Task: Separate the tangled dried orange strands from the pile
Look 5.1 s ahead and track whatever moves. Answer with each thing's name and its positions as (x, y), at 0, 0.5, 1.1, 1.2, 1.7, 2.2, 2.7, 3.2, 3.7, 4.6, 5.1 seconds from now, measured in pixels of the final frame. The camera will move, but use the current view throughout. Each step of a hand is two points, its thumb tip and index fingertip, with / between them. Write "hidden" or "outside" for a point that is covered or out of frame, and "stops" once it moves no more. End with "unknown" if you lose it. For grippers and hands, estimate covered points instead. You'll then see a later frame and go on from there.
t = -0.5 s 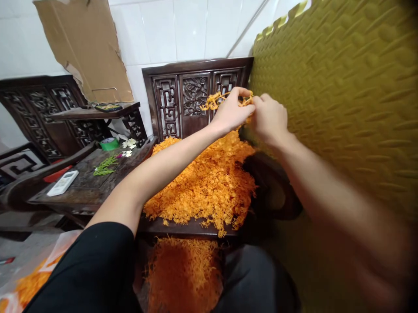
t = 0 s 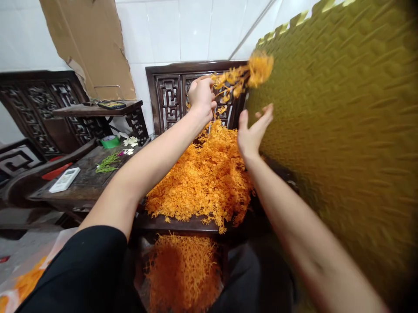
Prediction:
orange sprig with florets: hidden hidden (177, 204) (174, 205) (169, 204) (165, 200) (173, 209) (169, 212) (166, 220) (155, 218) (158, 220)
right hand: (241, 114)/(274, 98) (220, 153)/(223, 144) (174, 177)/(171, 176) (172, 181)/(173, 177) (171, 186)/(176, 174) (170, 189)/(170, 180) (172, 188)/(180, 172) (165, 187)/(174, 171) (170, 178)/(177, 172) (190, 168)/(195, 167) (177, 173)/(181, 182)

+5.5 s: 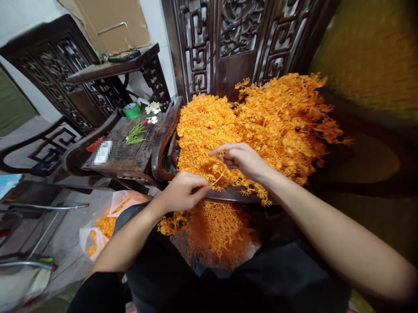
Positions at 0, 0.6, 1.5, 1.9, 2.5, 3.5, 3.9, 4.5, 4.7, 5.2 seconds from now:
orange sprig with florets: (193, 202) (199, 203) (189, 210) (218, 178) (209, 171) (227, 182) (203, 170) (203, 166) (197, 163) (197, 168)
left hand: (212, 189)/(202, 199) (217, 197)/(213, 203) (216, 184)/(208, 194) (210, 162)/(207, 166) (207, 157)/(202, 167) (217, 157)/(215, 166) (201, 143)/(199, 151) (192, 141)/(192, 150) (186, 141)/(187, 148) (182, 139)/(183, 146)
right hand: (222, 155)/(213, 156) (223, 152)/(224, 159) (256, 133)/(260, 144) (221, 173)/(218, 169) (213, 176)/(212, 176) (218, 169)/(225, 173) (215, 182)/(218, 191) (190, 222)/(192, 222) (200, 216)/(196, 219) (247, 157)/(240, 151)

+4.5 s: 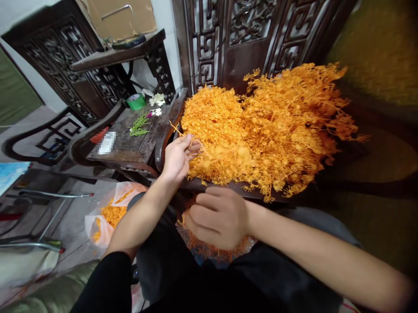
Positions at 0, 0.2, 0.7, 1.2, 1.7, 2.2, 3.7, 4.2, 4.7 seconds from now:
orange sprig with florets: (206, 158) (200, 155) (200, 159) (223, 159) (231, 149) (213, 165) (231, 163) (235, 178) (251, 169)
left hand: (195, 132)/(195, 141) (189, 131)/(190, 140) (185, 130)/(186, 137) (221, 139)/(207, 116) (220, 137)/(215, 145) (219, 146)/(210, 148) (236, 148)/(233, 162) (236, 142)/(234, 159) (252, 148)/(243, 168)
right hand: (191, 212)/(194, 212) (202, 206)/(198, 208) (253, 149)/(245, 143) (222, 152)/(227, 160) (244, 127)/(247, 136) unknown

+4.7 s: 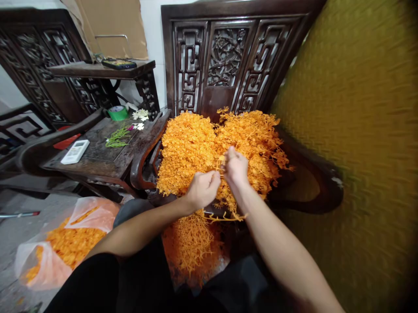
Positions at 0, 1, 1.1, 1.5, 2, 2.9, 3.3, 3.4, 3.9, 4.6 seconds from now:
orange sprig with florets: (219, 190) (207, 204) (204, 204) (172, 198) (173, 198) (190, 187) (186, 175) (184, 176) (177, 182) (196, 179)
left hand: (220, 172)/(213, 188) (206, 204)/(193, 210) (204, 203)/(192, 210) (187, 177)/(177, 189) (167, 152)/(171, 158) (192, 161)/(192, 164) (187, 180)/(192, 174) (186, 182)/(191, 174) (177, 168)/(180, 165) (181, 175)/(175, 152)

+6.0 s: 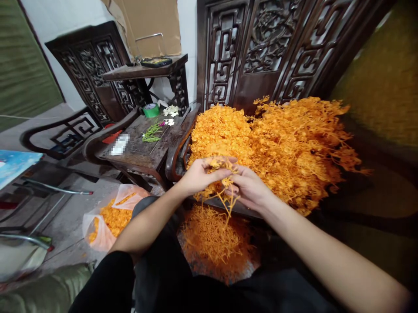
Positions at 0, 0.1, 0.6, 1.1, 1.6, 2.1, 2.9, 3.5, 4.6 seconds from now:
orange sprig with florets: (222, 184) (219, 184) (217, 186) (191, 171) (219, 177) (212, 161) (224, 187) (217, 188) (209, 196)
left hand: (233, 171)/(233, 164) (231, 167)/(228, 166) (227, 168)/(220, 170) (207, 152)/(200, 156) (216, 154)/(215, 158) (210, 149)/(208, 156) (237, 170)/(227, 188) (230, 166)/(232, 178) (227, 171)/(224, 185)
right hand: (220, 174)/(223, 176) (220, 170)/(222, 173) (221, 173)/(221, 165) (257, 143)/(264, 146) (223, 172)/(216, 167) unknown

